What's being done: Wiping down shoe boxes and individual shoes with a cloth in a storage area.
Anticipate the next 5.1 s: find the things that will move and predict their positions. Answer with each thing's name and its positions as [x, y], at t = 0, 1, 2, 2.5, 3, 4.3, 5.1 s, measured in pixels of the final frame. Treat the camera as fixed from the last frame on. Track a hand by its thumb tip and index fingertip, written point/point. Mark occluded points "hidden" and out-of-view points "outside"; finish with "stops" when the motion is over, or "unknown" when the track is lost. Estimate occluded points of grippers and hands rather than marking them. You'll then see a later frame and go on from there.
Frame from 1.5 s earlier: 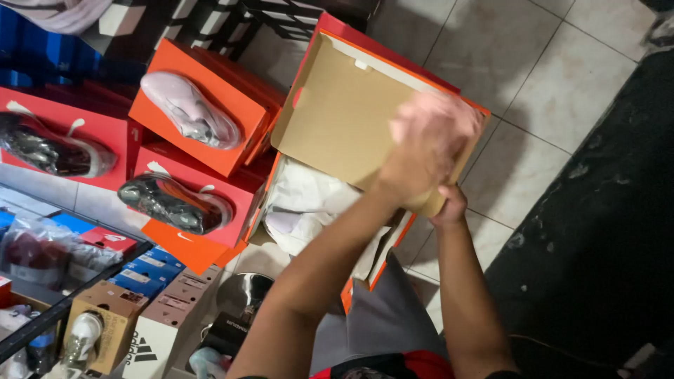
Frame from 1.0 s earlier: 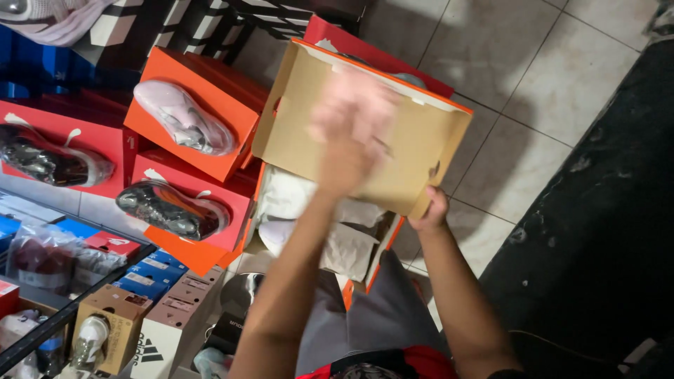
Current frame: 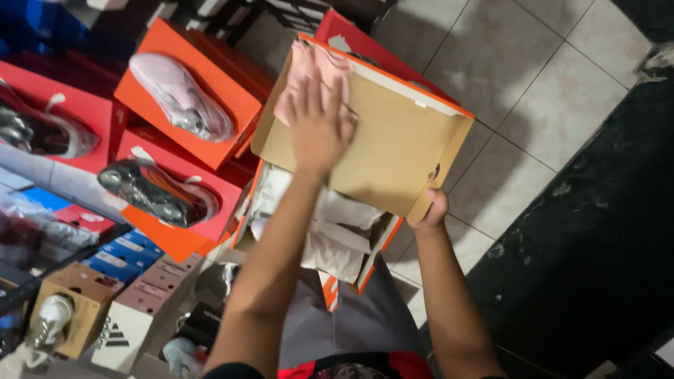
pink cloth: [314, 79] [327, 100] [245, 281] outside [292, 333] outside outside
orange Nike shoe box: [342, 174] [357, 185] [325, 232] [410, 276] [359, 179] outside [351, 355]
left hand: [349, 114]/[338, 79] [342, 148]/[345, 123] [258, 252]/[258, 230] [163, 353]/[191, 332] [256, 312]/[262, 293] outside outside
right hand: [429, 190]/[424, 161] [444, 197]/[445, 164] [378, 246]/[393, 237] [478, 351]/[460, 309] [472, 255]/[443, 222] outside [333, 349]/[316, 332]

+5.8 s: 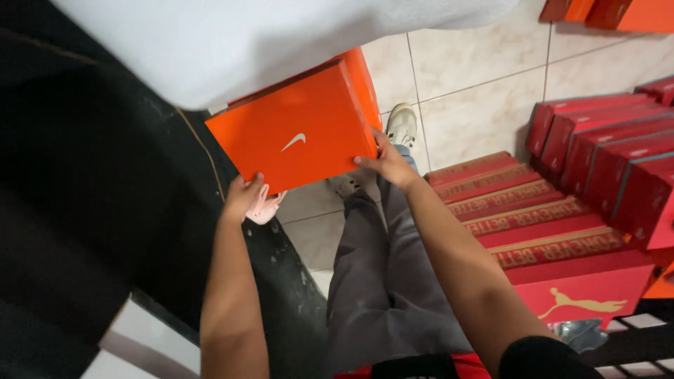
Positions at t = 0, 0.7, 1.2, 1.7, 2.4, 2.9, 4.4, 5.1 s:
pink cloth: [263, 207] [271, 196] [254, 194] [576, 209] outside outside outside [513, 345]
orange Nike shoe box: [295, 128] [303, 119] [277, 132] stops
orange Nike shoe box: [637, 15] [637, 15] [637, 15] [637, 15] [637, 15] [637, 15] outside [550, 317]
left hand: [266, 170]/[263, 172] [272, 160]/[264, 163] [222, 166]/[235, 173] [590, 306]/[619, 242] outside outside outside [633, 339]/[655, 314]
right hand: [350, 157]/[358, 124] [358, 131]/[372, 118] [390, 138]/[402, 122] [570, 197]/[517, 173] outside outside/[664, 47] outside [519, 364]/[498, 342]

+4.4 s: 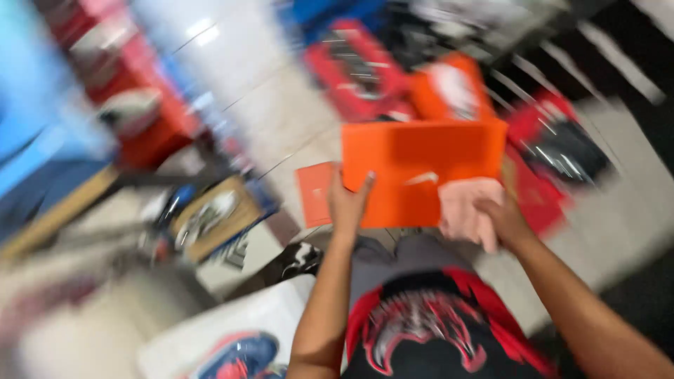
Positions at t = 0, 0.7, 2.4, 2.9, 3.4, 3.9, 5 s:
pink cloth: [470, 211] [545, 252] [518, 200] [515, 202] [510, 193] [578, 193] [539, 148]
orange Nike shoe box: [421, 174] [482, 211] [488, 226] [476, 220] [469, 230] [480, 223] [483, 236]
left hand: [373, 173]/[343, 163] [508, 186]/[486, 166] [502, 169]/[498, 161] [505, 165]/[500, 157] [484, 161]/[481, 162] [520, 153]/[509, 148] [514, 163]/[499, 155]
right hand: [474, 200]/[475, 199] [561, 246]/[552, 249] [497, 201]/[513, 187] [491, 203]/[507, 186] [488, 198]/[506, 176] [554, 196]/[577, 179] [536, 137]/[536, 152]

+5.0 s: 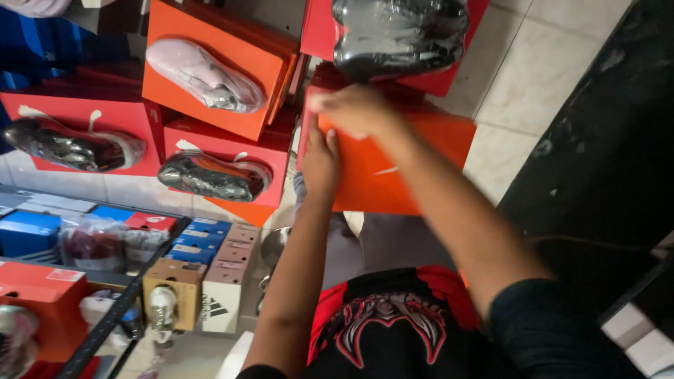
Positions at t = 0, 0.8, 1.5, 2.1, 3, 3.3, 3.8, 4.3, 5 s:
pink cloth: [335, 111] [338, 105] [369, 114] [335, 109] [461, 133] [408, 192] [467, 164] [483, 135] [361, 210]
left hand: [332, 130]/[316, 120] [326, 128]/[308, 117] [326, 128]/[309, 115] [326, 132]/[312, 114] [327, 128]/[318, 121] [331, 132]/[315, 114] [349, 137]/[317, 119] [351, 131]/[318, 117] [355, 130]/[319, 113]
right hand: [318, 103]/[337, 115] [328, 110]/[324, 99] [360, 114]/[351, 101] [322, 110]/[322, 104] [419, 148]/[437, 127] [383, 207]/[388, 186] [467, 168]/[468, 141] [491, 138]/[474, 113] [371, 201]/[361, 189]

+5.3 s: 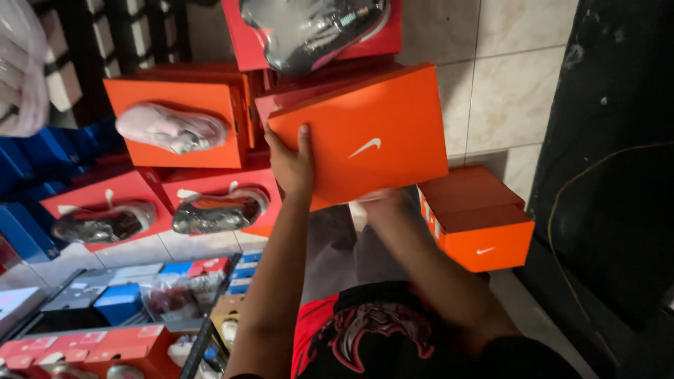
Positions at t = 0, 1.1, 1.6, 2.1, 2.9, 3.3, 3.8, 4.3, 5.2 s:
pink cloth: [374, 196] [323, 208] [354, 200] [362, 225] [289, 111] [293, 155] [275, 129] [285, 116] [261, 96]
orange Nike shoe box: [360, 139] [369, 127] [373, 124] [380, 127] [381, 114] [376, 118] [376, 119] [372, 113] [373, 127]
left hand: [303, 124]/[269, 121] [304, 124]/[266, 115] [306, 124]/[270, 116] [295, 120]/[268, 111] [315, 129]/[277, 119] [293, 166]/[293, 153] [267, 142]/[275, 119] [283, 130]/[284, 121] [270, 102]/[240, 73]
right hand: [370, 167]/[347, 163] [358, 185]/[329, 175] [383, 182]/[364, 194] [372, 217]/[365, 204] [343, 128]/[344, 81] [330, 136]/[340, 81] [333, 138]/[343, 85] [337, 135]/[346, 81] [346, 128]/[349, 84]

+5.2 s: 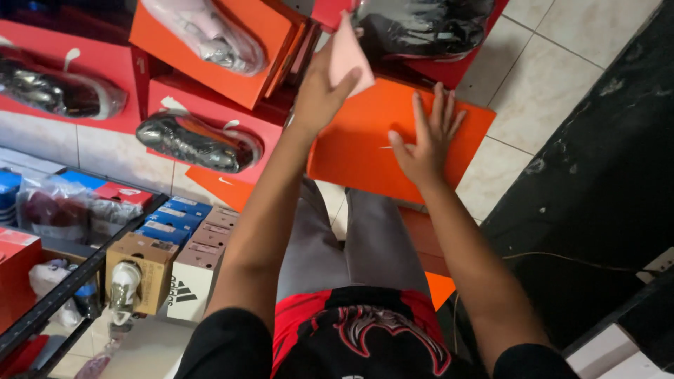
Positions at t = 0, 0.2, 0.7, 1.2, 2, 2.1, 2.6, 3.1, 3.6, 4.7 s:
pink cloth: [350, 58] [326, 90] [298, 97] [339, 247] [349, 284] [349, 288] [364, 238] [333, 220] [323, 214] [357, 220]
orange Nike shoe box: [400, 142] [399, 144] [413, 123] [387, 177] [387, 177] [387, 177] [387, 177] [387, 178] [382, 174] [383, 188]
white tissue paper sheet: hidden hidden [413, 85] [413, 85] [397, 165] [395, 132] stops
left hand: [359, 68]/[342, 24] [330, 93]/[318, 60] [296, 109]/[297, 82] [341, 261]/[346, 213] [350, 285]/[358, 263] [363, 297]/[363, 261] [335, 231]/[358, 207] [297, 239]/[289, 206] [291, 231]/[294, 205] [295, 248]/[296, 216]
right hand: [396, 131]/[423, 94] [469, 131]/[504, 115] [552, 169]/[538, 154] [432, 265]/[432, 221] [441, 184]/[448, 177] [406, 222]/[411, 223] [344, 236]/[349, 203] [300, 264]/[301, 217] [312, 241]/[293, 218] [333, 237]/[336, 227]

